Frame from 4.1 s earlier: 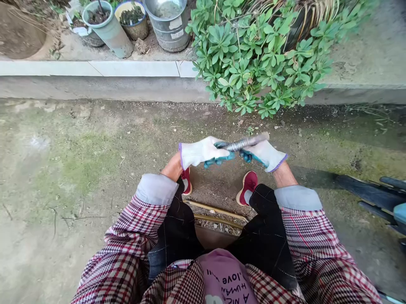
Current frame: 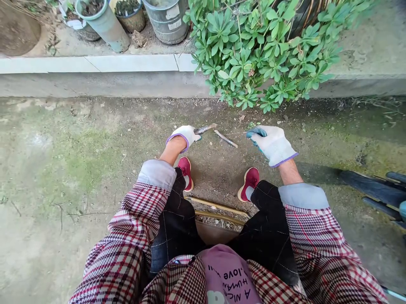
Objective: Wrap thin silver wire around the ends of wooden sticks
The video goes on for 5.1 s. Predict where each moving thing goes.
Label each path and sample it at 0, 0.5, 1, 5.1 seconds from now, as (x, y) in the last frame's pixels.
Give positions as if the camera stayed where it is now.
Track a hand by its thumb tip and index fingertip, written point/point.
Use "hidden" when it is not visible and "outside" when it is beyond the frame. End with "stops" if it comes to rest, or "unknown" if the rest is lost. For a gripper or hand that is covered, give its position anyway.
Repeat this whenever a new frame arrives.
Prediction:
thick wooden stick wound with silver wire: (200, 131) (211, 155) hidden (202, 125)
thin silver wire: (230, 133) (236, 133) (243, 133) hidden
left hand: (200, 138)/(194, 136) (207, 159)/(205, 153) unknown
right hand: (249, 134)/(249, 139) (250, 135)/(248, 140) (250, 136)/(250, 141) (239, 144)/(238, 149)

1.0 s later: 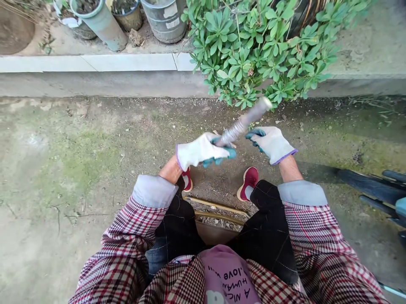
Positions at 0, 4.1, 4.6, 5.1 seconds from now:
thick wooden stick wound with silver wire: hidden (201, 125) (202, 116) (204, 103)
thin silver wire: (242, 133) hidden hidden (224, 122)
right hand: (250, 136)/(249, 141) (239, 144)/(237, 148) (252, 136)/(251, 140) (244, 137)/(243, 141)

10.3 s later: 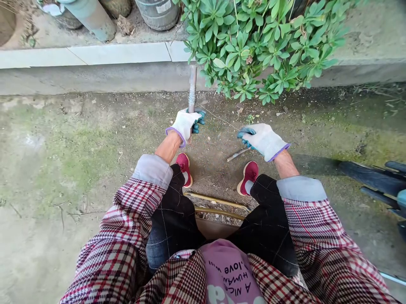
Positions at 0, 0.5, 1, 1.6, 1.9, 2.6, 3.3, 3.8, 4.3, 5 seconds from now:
thick wooden stick wound with silver wire: (192, 99) (219, 155) (240, 130) (203, 103) (194, 98) (193, 97) (192, 95) (203, 122) (234, 132) (182, 100)
thin silver wire: (219, 118) (230, 142) (245, 129) (220, 127) (217, 121) (217, 119) (218, 119) (217, 130) (241, 131) (212, 122)
left hand: (202, 115)/(205, 113) (205, 154)/(207, 152) (237, 152)/(235, 149) (211, 121)/(213, 119) (207, 114)/(207, 112) (206, 111)/(205, 111) (204, 113)/(205, 110) (197, 130)/(197, 131) (225, 149)/(227, 146) (194, 116)/(196, 114)
right hand: (240, 136)/(239, 140) (245, 135)/(242, 138) (249, 132)/(245, 134) (231, 144)/(231, 147) (231, 139)/(233, 142) (235, 138)/(232, 139) (238, 135)/(236, 139) (233, 143)/(232, 146) (248, 131)/(245, 135) (237, 139)/(236, 144)

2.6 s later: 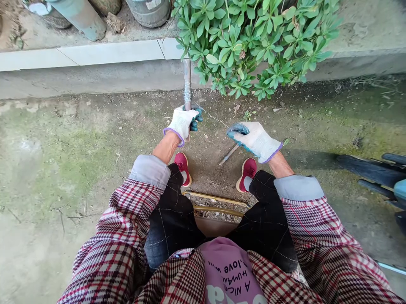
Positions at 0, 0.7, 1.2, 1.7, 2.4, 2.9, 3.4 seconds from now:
thick wooden stick wound with silver wire: (187, 95) (187, 93) (200, 120) (230, 129) (177, 98) (222, 161) (227, 124)
thin silver wire: (213, 117) (214, 116) (214, 127) (237, 128) (208, 120) (234, 134) (234, 126)
left hand: (201, 109)/(200, 108) (199, 111)/(200, 108) (193, 129)/(194, 129) (222, 146)/(223, 143) (190, 115)/(192, 112) (207, 161)/(209, 162) (213, 140)/(217, 138)
right hand: (231, 135)/(228, 137) (234, 132)/(232, 137) (230, 140)/(228, 143) (245, 128)/(242, 132) (233, 137)/(233, 141) (250, 121)/(247, 124) (239, 130)/(238, 133)

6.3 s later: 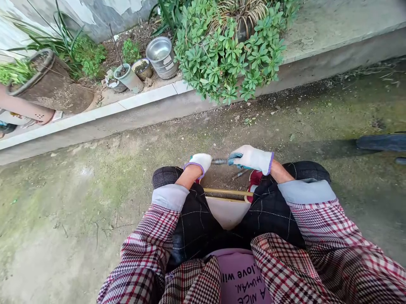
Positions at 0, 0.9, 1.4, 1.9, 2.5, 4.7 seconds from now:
thick wooden stick wound with silver wire: (218, 161) (221, 151) (224, 164) (215, 148) (204, 130) (229, 149)
thin silver wire: (223, 161) (226, 159) (230, 161) (223, 143) (216, 150) (232, 151)
right hand: (231, 162)/(232, 166) (232, 167)/(231, 169) (236, 153)/(239, 158) (230, 150)/(236, 154) (230, 172)/(229, 176) (237, 154)/(237, 159)

